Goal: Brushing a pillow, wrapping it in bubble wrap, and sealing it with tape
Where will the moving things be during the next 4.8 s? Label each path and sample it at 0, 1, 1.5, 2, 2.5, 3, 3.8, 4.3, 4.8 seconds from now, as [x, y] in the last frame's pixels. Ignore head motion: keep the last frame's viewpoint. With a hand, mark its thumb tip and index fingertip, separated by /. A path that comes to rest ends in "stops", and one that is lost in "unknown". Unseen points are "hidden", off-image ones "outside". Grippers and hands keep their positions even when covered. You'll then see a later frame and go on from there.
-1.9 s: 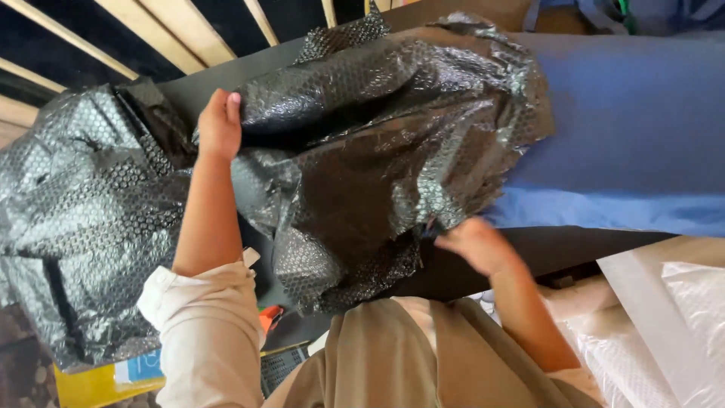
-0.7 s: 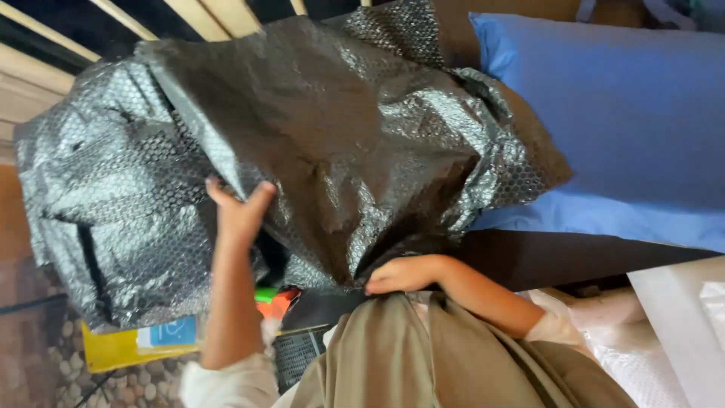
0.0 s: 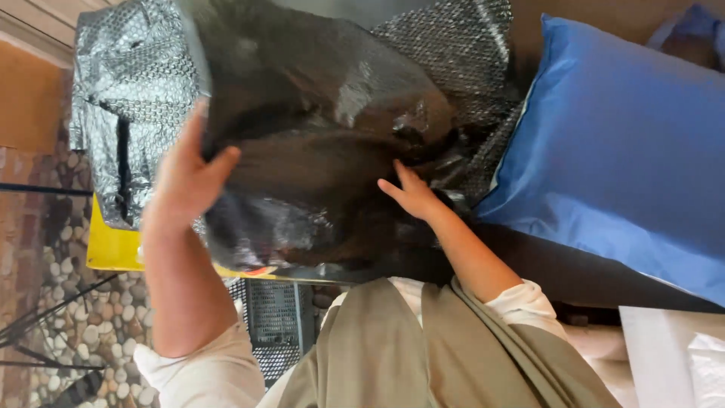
small black bubble wrap sheet: [328, 136] [403, 128] [393, 141] [383, 94] [160, 99] [368, 159] stops
long black bubble wrap sheet: [130, 102] [130, 102] [192, 135] [60, 212] [39, 328] [201, 218] [418, 143] [467, 163] [371, 110]
left hand: [239, 149]/[215, 95] [352, 128]/[347, 109] [136, 201]/[128, 208] [109, 339]/[48, 327] [68, 371]/[58, 347] [160, 261]/[164, 264] [365, 182]/[309, 155] [350, 153]/[344, 159] [181, 138]/[171, 134]
right hand: [375, 179]/[395, 161] [444, 123]/[491, 98] [435, 107]/[445, 93] outside [223, 55]/[237, 40] [312, 108]/[276, 104] [440, 201]/[458, 131] [517, 185]/[516, 151] [656, 58]/[635, 27]

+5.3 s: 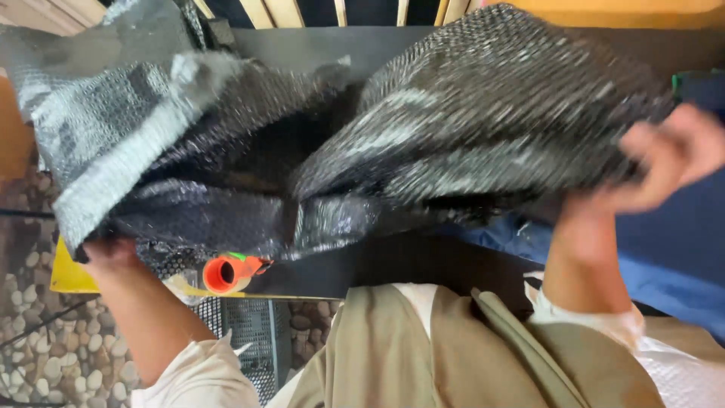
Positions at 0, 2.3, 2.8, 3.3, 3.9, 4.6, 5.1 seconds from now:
long black bubble wrap sheet: [340, 159] [469, 147] [396, 183] [399, 170] [399, 170] [454, 177] [517, 186]
pillow in blue tote bag: [668, 244] hidden hidden [543, 162] [562, 162] [430, 173] [525, 172]
left hand: [99, 209]/[87, 203] [443, 224]/[455, 201] [410, 286]/[408, 279] [382, 231]/[377, 227] [454, 189]/[437, 185] [308, 202]/[294, 209] [383, 199]/[383, 216]

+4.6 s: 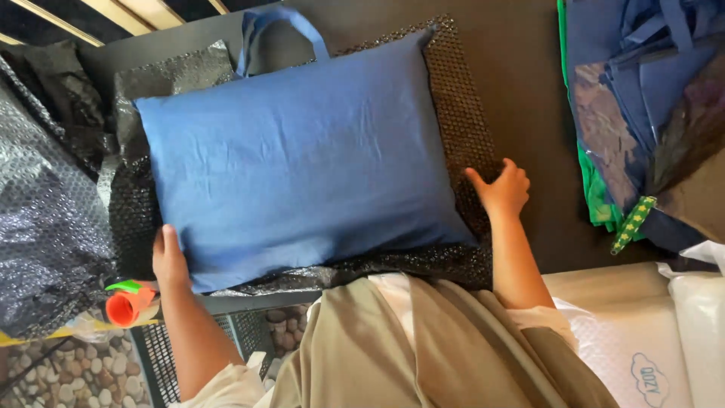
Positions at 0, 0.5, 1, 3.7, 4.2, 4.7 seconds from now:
long black bubble wrap sheet: [306, 170] [363, 167] [385, 170] stops
pillow in blue tote bag: [300, 164] [377, 150] [524, 124] [476, 96] [384, 180] [375, 173]
left hand: [167, 224]/[167, 230] [238, 207]/[243, 224] [336, 172]/[317, 137] [346, 187]/[327, 164] [249, 247]/[240, 228] [236, 240]/[233, 223]
right hand: [471, 170]/[507, 162] [564, 140]/[574, 151] unknown

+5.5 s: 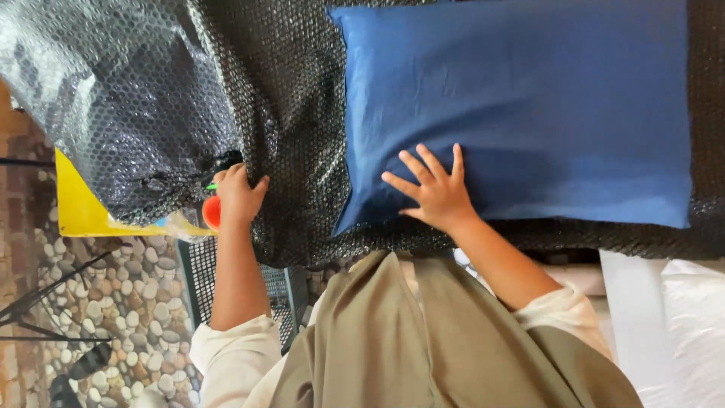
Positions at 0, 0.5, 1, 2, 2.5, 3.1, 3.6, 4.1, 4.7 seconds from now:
long black bubble wrap sheet: [476, 130] [462, 143] [526, 114] [508, 118] [519, 121] [513, 127] [514, 127] [500, 132] [456, 76]
pillow in blue tote bag: [515, 113] [515, 113] [515, 113] [515, 113] [515, 113] [515, 113] [515, 113] [521, 111] [462, 43]
left hand: [269, 179]/[253, 170] [241, 165]/[220, 162] [460, 190]/[451, 165] [502, 218]/[501, 172] [418, 109]/[428, 84] outside outside [389, 151]/[351, 126] [317, 95]/[286, 75]
right hand: [405, 210]/[383, 175] [411, 187]/[396, 168] [463, 94]/[494, 49] outside [408, 135]/[417, 84] [408, 136]/[416, 84] [414, 128]/[422, 77] [661, 122]/[673, 123] [581, 71]/[607, 66]

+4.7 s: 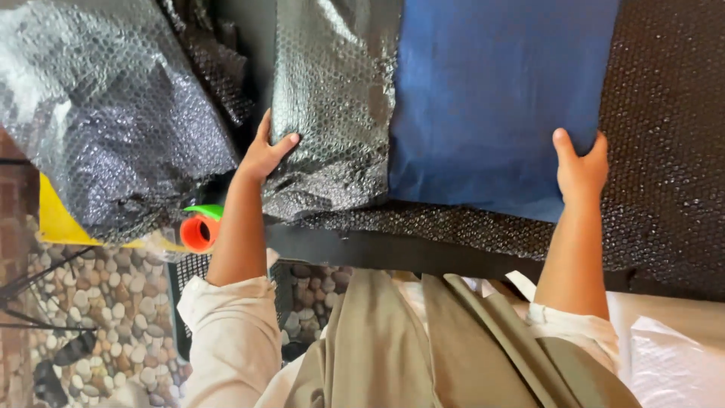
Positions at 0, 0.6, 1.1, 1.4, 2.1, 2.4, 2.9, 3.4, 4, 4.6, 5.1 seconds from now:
long black bubble wrap sheet: [447, 108] [444, 145] [433, 153] [440, 143] [493, 132] [500, 120] [533, 135] [532, 134] [451, 107] [434, 124] [430, 113]
pillow in blue tote bag: [447, 91] [445, 124] [450, 117] [450, 117] [462, 105] [461, 91] [437, 88] stops
left hand: [296, 137]/[269, 111] [295, 163]/[268, 120] [297, 170]/[268, 114] [322, 162]/[298, 106] [348, 179]/[316, 113] [360, 175]/[321, 111] [388, 184]/[341, 114] [406, 183]/[367, 119] [363, 128]/[367, 129] [375, 128]/[359, 122] [363, 141]/[355, 118]
right hand: [560, 134]/[588, 129] [448, 192]/[443, 189] [345, 226]/[350, 231] [360, 220]/[368, 225] [571, 170]/[584, 160] [573, 150]/[578, 143] outside outside [406, 229]/[401, 220] [386, 292]/[374, 246] [555, 209]/[582, 191]

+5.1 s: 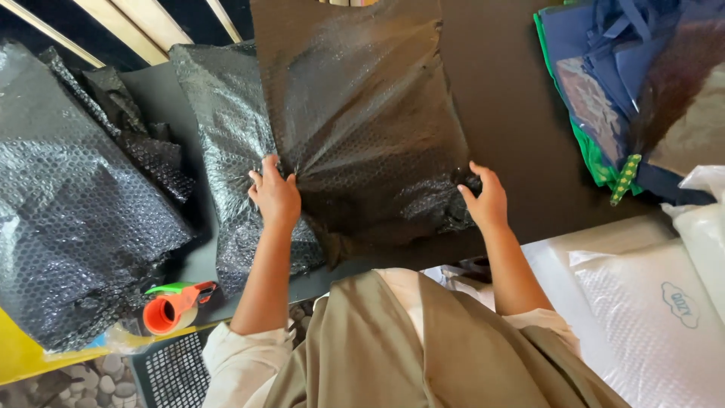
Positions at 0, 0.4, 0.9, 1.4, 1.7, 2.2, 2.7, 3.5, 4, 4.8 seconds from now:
long black bubble wrap sheet: [334, 142] [341, 128] [336, 131] [340, 130] [335, 125] [327, 132] [330, 145] [335, 148] [328, 142] [327, 147]
left hand: [289, 179]/[276, 162] [310, 177]/[288, 168] [319, 190]/[286, 174] [310, 178]/[284, 164] [268, 175]/[271, 163] [277, 198]/[266, 159] [283, 183]/[278, 158] [285, 183]/[284, 166] [283, 185]/[285, 168] [191, 290]/[134, 274]
right hand: [460, 186]/[471, 166] [481, 162]/[478, 160] [404, 22]/[416, 16] [356, 106]/[346, 67] [341, 201]/[315, 180] [324, 211]/[307, 203] [326, 233]/[307, 199] [488, 203]/[495, 199] [467, 181]/[469, 180] [314, 221]/[298, 189]

